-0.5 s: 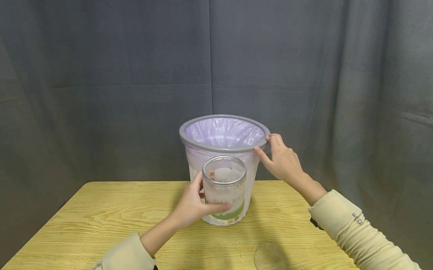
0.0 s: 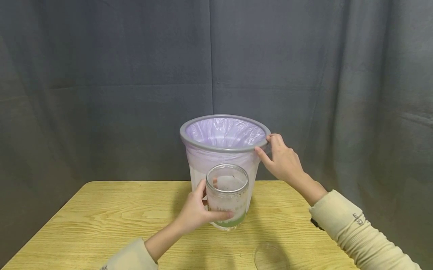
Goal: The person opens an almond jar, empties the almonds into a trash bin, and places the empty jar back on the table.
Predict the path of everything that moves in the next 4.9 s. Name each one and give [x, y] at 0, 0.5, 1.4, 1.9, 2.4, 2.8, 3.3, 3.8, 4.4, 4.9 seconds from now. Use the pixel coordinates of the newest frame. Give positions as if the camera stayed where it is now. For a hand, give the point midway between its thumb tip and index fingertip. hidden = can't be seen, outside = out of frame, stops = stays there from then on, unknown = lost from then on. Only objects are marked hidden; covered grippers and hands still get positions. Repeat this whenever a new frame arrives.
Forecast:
clear plastic almond jar: [227, 197] [229, 204] [231, 224] [233, 234] [231, 241] [231, 246] [231, 247] [230, 248] stops
left hand: [227, 194] [228, 201] [230, 217] [232, 227] [230, 235] [230, 239] [229, 241] stops

